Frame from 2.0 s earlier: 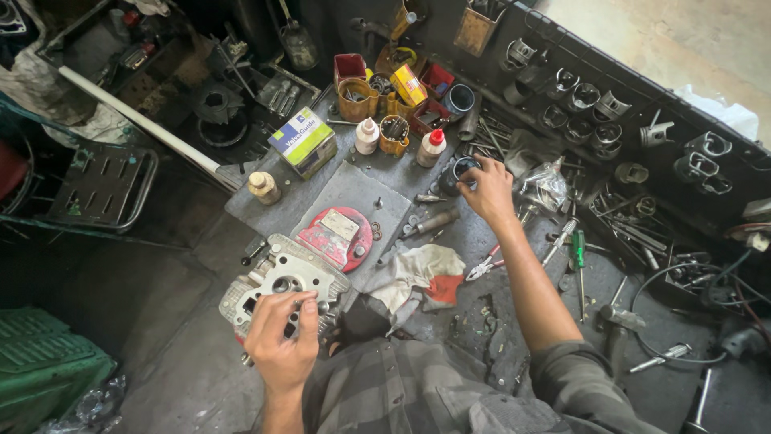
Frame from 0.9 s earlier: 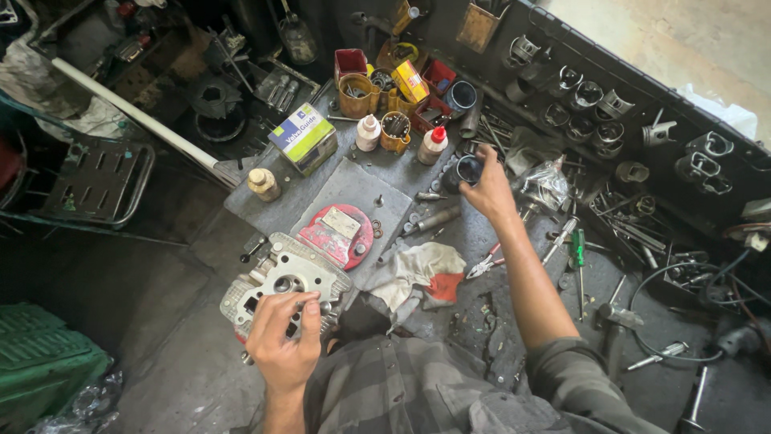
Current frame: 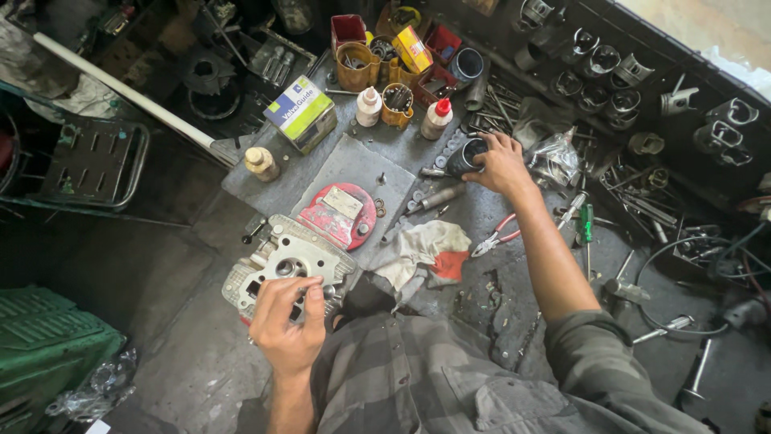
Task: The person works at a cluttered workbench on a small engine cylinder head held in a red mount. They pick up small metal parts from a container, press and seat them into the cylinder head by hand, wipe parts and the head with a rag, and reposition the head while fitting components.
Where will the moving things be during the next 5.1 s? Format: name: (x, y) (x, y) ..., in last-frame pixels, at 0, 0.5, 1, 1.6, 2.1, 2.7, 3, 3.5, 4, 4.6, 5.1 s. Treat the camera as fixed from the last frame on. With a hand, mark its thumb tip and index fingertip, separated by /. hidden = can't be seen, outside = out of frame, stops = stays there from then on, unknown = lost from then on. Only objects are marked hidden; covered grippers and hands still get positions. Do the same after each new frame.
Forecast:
dark cylindrical paste container: (467, 157) (466, 160) (467, 159) (472, 153) (472, 153) (472, 153) (477, 152) (469, 155) (471, 150) (476, 143) (482, 140)
right hand: (466, 181)/(472, 163) (459, 181)/(473, 163) (472, 178)/(472, 156) (467, 173)/(484, 145) (466, 164)/(468, 154) (474, 165)/(485, 158) (474, 164)/(502, 125) (460, 175)/(476, 156) (462, 168)/(479, 156) (466, 162)/(481, 144) (478, 152)/(490, 128)

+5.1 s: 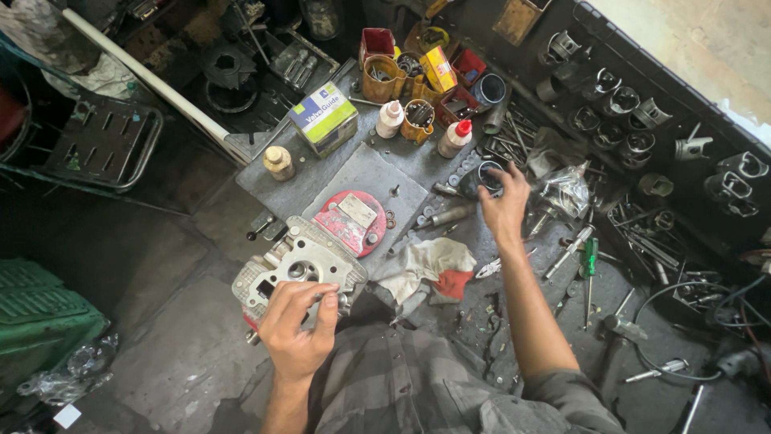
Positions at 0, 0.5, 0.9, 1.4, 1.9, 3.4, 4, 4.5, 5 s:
small metal engine valve: (341, 299) (350, 296) (354, 303) (350, 311) (348, 313) hidden outside outside outside
left hand: (330, 289)/(328, 285) (337, 287)/(337, 282) (340, 295)/(340, 290) (338, 304)/(338, 299) (336, 305)/(336, 300) (311, 338)/(313, 343) outside outside outside
right hand: (479, 190)/(492, 170) (488, 195)/(490, 185) (491, 197)/(519, 159) (472, 205)/(482, 189) (473, 208)/(480, 196) (524, 287)/(452, 257) (565, 419)/(484, 374) outside/(498, 392) outside/(494, 381)

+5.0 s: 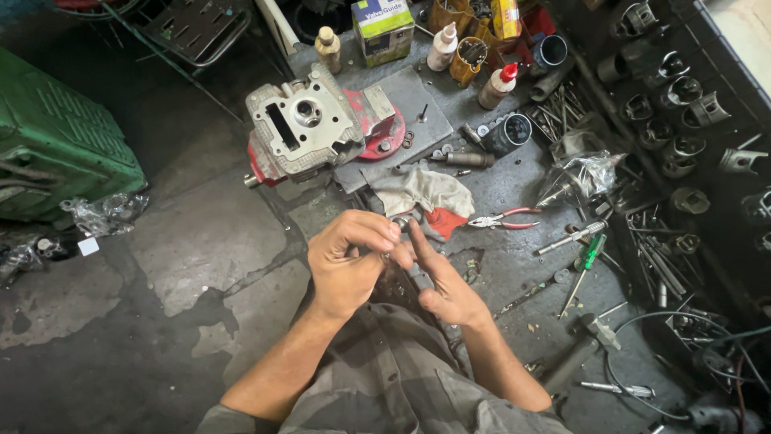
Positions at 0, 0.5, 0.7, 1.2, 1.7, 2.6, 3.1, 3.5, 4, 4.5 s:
small metal engine valve: (399, 224) (412, 259) (424, 263) (395, 243) (252, 187) (111, 154) (89, 130) (111, 146) (248, 134) (355, 132)
left hand: (390, 243)/(382, 247) (414, 275)/(394, 269) (420, 276)/(407, 274) (394, 251)/(384, 251) (258, 199)/(233, 193) (109, 168)/(96, 145) (85, 140)/(72, 122) (104, 155)/(95, 135) (244, 146)/(228, 126) (360, 145)/(338, 122)
right hand: (425, 301)/(415, 224) (451, 299)/(416, 219) (481, 300)/(423, 225) (442, 296)/(413, 225) (332, 243)/(318, 189) (133, 233)/(171, 166) (135, 220)/(151, 162) (130, 226)/(192, 154) (256, 223)/(295, 155) (431, 160)/(451, 134)

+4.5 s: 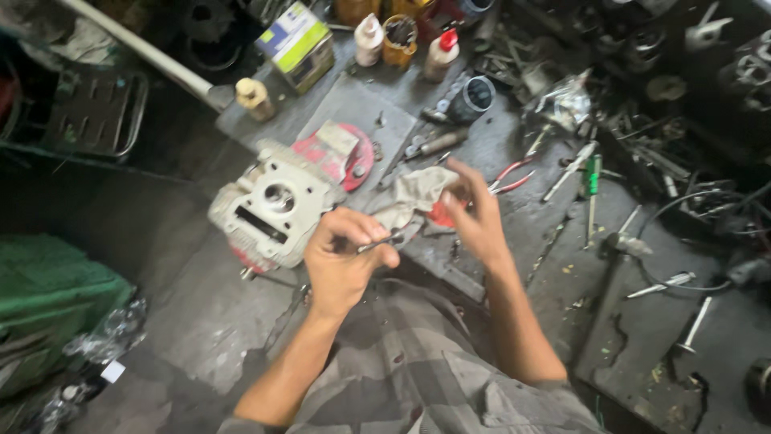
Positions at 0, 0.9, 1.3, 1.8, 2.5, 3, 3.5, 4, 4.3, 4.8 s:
small metal engine valve: (384, 241) (289, 215) (311, 205) (246, 222) (297, 209) (303, 248) (264, 181) (254, 186) (259, 190) (250, 194)
left hand: (394, 250)/(364, 240) (301, 225)/(257, 222) (316, 224)/(281, 212) (246, 249)/(218, 225) (251, 243)/(240, 238) (282, 271)/(277, 299) (227, 252)/(218, 245) (234, 244)/(212, 229) (233, 237)/(227, 234) (280, 235)/(250, 210)
right hand: (446, 201)/(453, 166) (445, 155)/(415, 107) (401, 228)/(337, 179) (313, 265)/(343, 210) (306, 248)/(328, 243) (301, 256)/(325, 241) (272, 187)/(270, 170) (273, 192)/(254, 182) (291, 191)/(253, 184) (358, 200)/(360, 191)

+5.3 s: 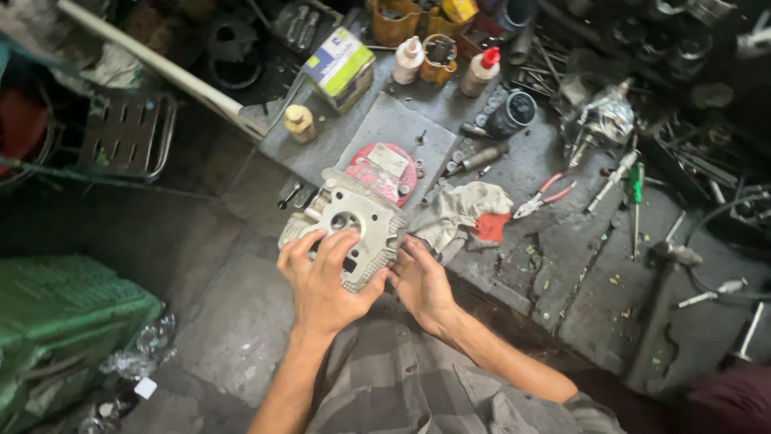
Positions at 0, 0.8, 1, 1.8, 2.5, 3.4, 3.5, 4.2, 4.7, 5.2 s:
left hand: (380, 269)/(354, 236) (381, 258)/(354, 229) (380, 257)/(354, 230) (375, 253)/(342, 221) (363, 251)/(360, 222) (340, 276)/(347, 197) (339, 271)/(346, 194) (344, 251)/(351, 207) (361, 244)/(357, 208) (368, 245)/(361, 214)
right hand: (409, 242)/(394, 233) (405, 238)/(386, 243) (407, 238)/(390, 241) (403, 238)/(383, 242) (397, 240)/(376, 239) (397, 245)/(374, 237) (397, 243)/(378, 239) (399, 245)/(385, 242) (393, 240)/(380, 245) (389, 230)/(380, 241)

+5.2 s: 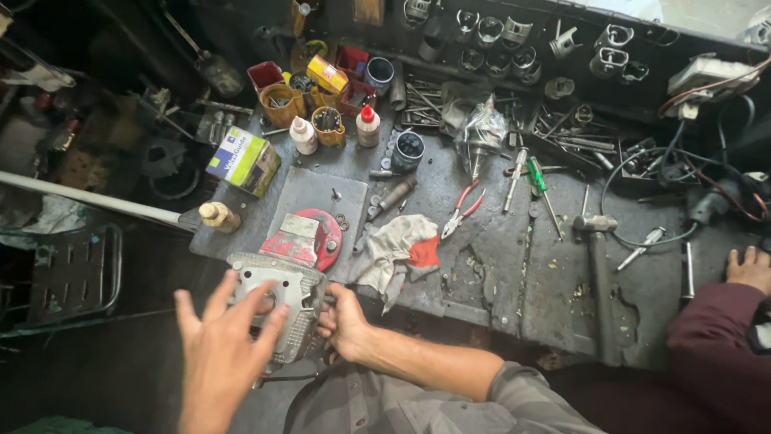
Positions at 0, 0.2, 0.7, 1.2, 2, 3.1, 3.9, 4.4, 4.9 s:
left hand: (283, 312)/(270, 285) (278, 309)/(261, 278) (300, 322)/(267, 272) (252, 306)/(227, 285) (259, 313)/(235, 297) (261, 312)/(226, 297) (268, 310)/(248, 292) (266, 307)/(243, 292) (267, 308)/(253, 290)
right hand: (325, 287)/(318, 301) (323, 289)/(318, 306) (324, 287)/(316, 304) (348, 277)/(347, 278) (329, 301)/(324, 293) (332, 298)/(323, 297) (329, 294)/(320, 296) (331, 293)/(322, 301) (333, 293)/(330, 308)

